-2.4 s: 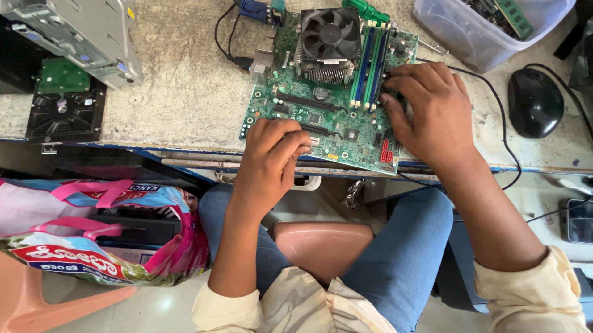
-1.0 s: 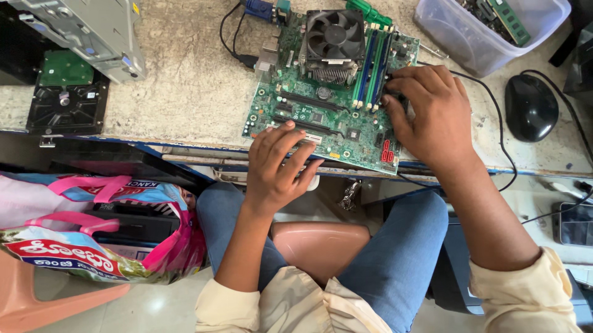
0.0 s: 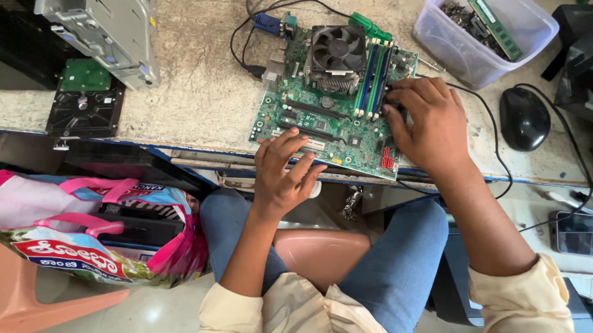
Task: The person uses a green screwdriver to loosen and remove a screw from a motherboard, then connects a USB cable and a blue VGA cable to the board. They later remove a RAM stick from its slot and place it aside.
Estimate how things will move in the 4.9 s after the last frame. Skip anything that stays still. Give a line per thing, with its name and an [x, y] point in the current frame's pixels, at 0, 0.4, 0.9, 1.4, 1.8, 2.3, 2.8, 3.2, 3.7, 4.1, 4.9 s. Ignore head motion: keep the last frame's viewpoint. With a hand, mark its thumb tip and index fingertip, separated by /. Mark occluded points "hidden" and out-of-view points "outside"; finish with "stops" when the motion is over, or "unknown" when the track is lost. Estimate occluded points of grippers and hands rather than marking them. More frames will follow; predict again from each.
small silver heatsink: hidden hidden [434, 114] [434, 114] [434, 114] [434, 114] [376, 125] [361, 137] stops
left hand: [324, 166]/[314, 153] [320, 169]/[302, 147] [317, 166]/[303, 150] [317, 164]/[304, 151] [317, 166]/[308, 154] [317, 166]/[308, 156] [319, 167]/[311, 157] [320, 166]/[314, 157] [324, 157]/[314, 146] [317, 127]/[311, 125] [325, 164]/[326, 137]
right hand: [388, 109]/[391, 100] [396, 104]/[395, 96] [450, 75]/[438, 70] [439, 82]/[428, 78] [457, 77]/[449, 72] [429, 126]/[437, 101] [378, 138]/[388, 123] [363, 152]/[371, 133] [471, 85]/[470, 84] [452, 118]/[447, 110] [381, 157]/[376, 153]

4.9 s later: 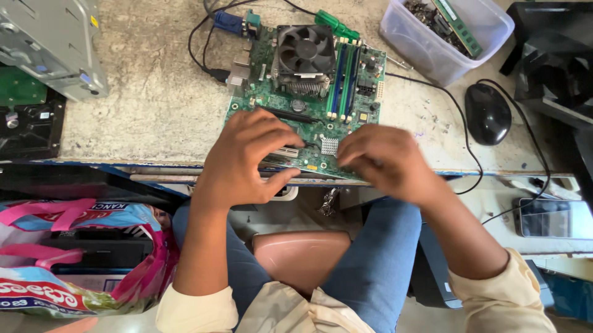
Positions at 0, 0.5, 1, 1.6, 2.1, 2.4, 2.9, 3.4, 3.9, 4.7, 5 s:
small silver heatsink: [330, 145] [330, 145] [330, 145] [330, 145] [330, 145] [330, 145] [331, 143] [420, 119] [418, 121] stops
left hand: [297, 174]/[296, 146] [295, 175]/[297, 145] [296, 174]/[297, 146] [302, 177]/[302, 141] [305, 170]/[299, 140] [305, 171]/[296, 142] [305, 173]/[295, 145] [306, 172]/[293, 147] [305, 172]/[292, 147] [290, 165]/[292, 142] [253, 141]/[266, 118]
right hand: [354, 162]/[349, 159] [329, 169]/[327, 162] [346, 180]/[335, 171] [334, 187]/[329, 165] [339, 190]/[332, 160] [346, 184]/[331, 155] [336, 163]/[338, 136] [421, 132]/[423, 109] [360, 147]/[360, 139] [384, 126]/[388, 122] [409, 113]/[416, 116]

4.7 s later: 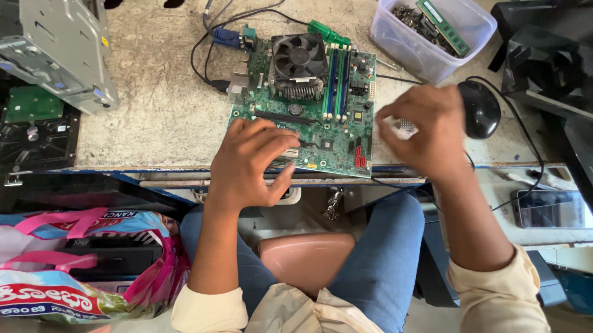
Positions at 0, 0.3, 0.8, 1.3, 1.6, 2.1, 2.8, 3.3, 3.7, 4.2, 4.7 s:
left hand: [292, 166]/[293, 144] [255, 144]/[267, 123] [250, 139]/[261, 118] [256, 140]/[268, 123] [256, 140]/[269, 124] [259, 140]/[272, 122] [262, 139]/[274, 122] [260, 139]/[273, 123] stops
right hand: [379, 126]/[382, 122] [402, 113]/[409, 116] [375, 119]/[377, 115] [308, 164]/[300, 159] [302, 163]/[306, 161] [301, 168]/[301, 160] [316, 153]/[307, 146] [354, 160]/[348, 159] [335, 167]/[326, 160] [328, 170]/[320, 166] [327, 169]/[319, 162]

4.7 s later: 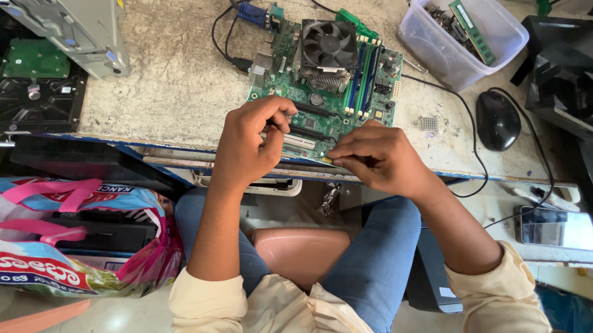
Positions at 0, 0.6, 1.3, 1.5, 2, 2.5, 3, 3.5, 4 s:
green motherboard with CPU fan: [322, 100] [322, 100] [322, 100] [322, 100] [322, 100] [321, 96] [319, 99] [306, 101] [300, 100]
left hand: [272, 126]/[290, 111] [272, 125]/[290, 112] [271, 125]/[289, 112] [270, 124]/[289, 110] [271, 124]/[287, 110] [360, 178]/[355, 145] [327, 163]/[314, 158] [291, 139]/[270, 138] [298, 139]/[293, 120]
right hand: [341, 163]/[334, 156] [335, 170]/[333, 157] [335, 179]/[334, 165] [330, 178]/[335, 166] [363, 136]/[368, 124] [388, 98]/[399, 72] [385, 107]/[401, 113] [372, 154]/[381, 129] [373, 116]/[389, 92]

